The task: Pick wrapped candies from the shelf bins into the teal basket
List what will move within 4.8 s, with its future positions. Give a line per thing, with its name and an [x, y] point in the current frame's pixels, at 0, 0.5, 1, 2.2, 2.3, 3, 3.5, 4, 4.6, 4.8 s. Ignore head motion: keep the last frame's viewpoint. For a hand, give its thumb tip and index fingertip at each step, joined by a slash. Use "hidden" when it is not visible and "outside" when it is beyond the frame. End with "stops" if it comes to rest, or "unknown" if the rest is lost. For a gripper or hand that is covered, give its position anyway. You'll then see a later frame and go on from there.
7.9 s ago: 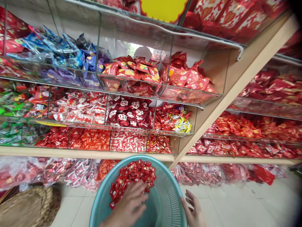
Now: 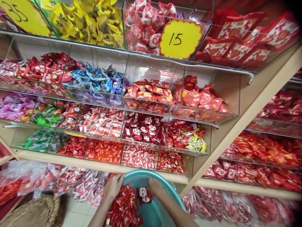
teal plastic basket: [145, 205] [145, 200] [145, 200] [143, 216] [143, 216] [144, 208] [144, 201] [143, 203] [143, 219] [143, 218]
dark red candy with white label: hidden hidden [148, 121] [155, 203] [154, 202] [159, 206] stops
dark red candy with white label: hidden hidden hidden hidden hidden hidden [152, 127] [154, 127] [150, 209] [146, 206]
right hand: [149, 186]/[146, 184] [151, 136]/[152, 138] [146, 123]/[148, 116] [162, 209]/[156, 197] [160, 206]/[155, 197] [150, 167]/[149, 165] [150, 130]/[154, 122] [152, 130]/[156, 121] [152, 214]/[150, 202] [151, 213]/[148, 203]

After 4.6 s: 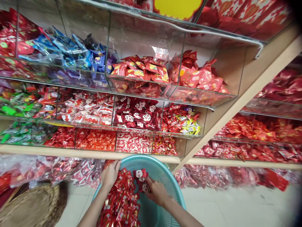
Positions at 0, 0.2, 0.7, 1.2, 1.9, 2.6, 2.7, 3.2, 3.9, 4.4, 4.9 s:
teal plastic basket: [139, 197] [139, 196] [139, 192] [139, 187] [139, 187] [140, 193] [140, 194] [139, 194] [139, 185] [138, 184] [139, 188]
dark red candy with white label: [146, 188] [142, 186] stops
dark red candy with white label: hidden hidden hidden hidden [145, 117] [143, 112] [143, 116] [150, 177] [148, 180] stops
right hand: [147, 192]/[145, 182] [146, 191]/[144, 183] [143, 185]/[140, 180] [140, 125]/[138, 120] [145, 121]/[145, 109] [144, 118]/[142, 104] [143, 123]/[142, 106] [152, 180]/[149, 171] [141, 152]/[143, 152] [135, 120]/[136, 117] [145, 112]/[143, 116]

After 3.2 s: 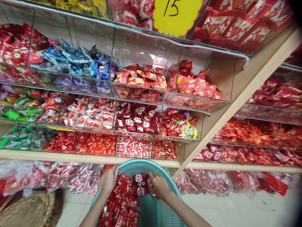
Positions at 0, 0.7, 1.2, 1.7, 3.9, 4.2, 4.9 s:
teal plastic basket: [139, 200] [138, 191] [138, 189] [138, 194] hidden [138, 188] [140, 180]
right hand: [152, 185]/[149, 176] [141, 156]/[143, 155] [135, 124]/[136, 122] [146, 117]/[144, 120] unknown

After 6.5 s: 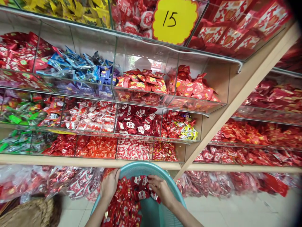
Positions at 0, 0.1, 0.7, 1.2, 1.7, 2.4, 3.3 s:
teal plastic basket: [140, 201] [139, 200] [140, 194] [140, 190] [140, 190] [140, 192] [140, 196]
dark red candy with white label: [146, 181] [145, 181] [140, 187] stops
dark red candy with white label: hidden hidden hidden [140, 129] [139, 129] [139, 127] [148, 183]
right hand: [149, 183]/[145, 185] [149, 184]/[144, 185] [142, 183]/[137, 182] [140, 143]/[135, 138] [134, 130]/[143, 119] [135, 129]/[143, 118] [153, 187]/[148, 176]

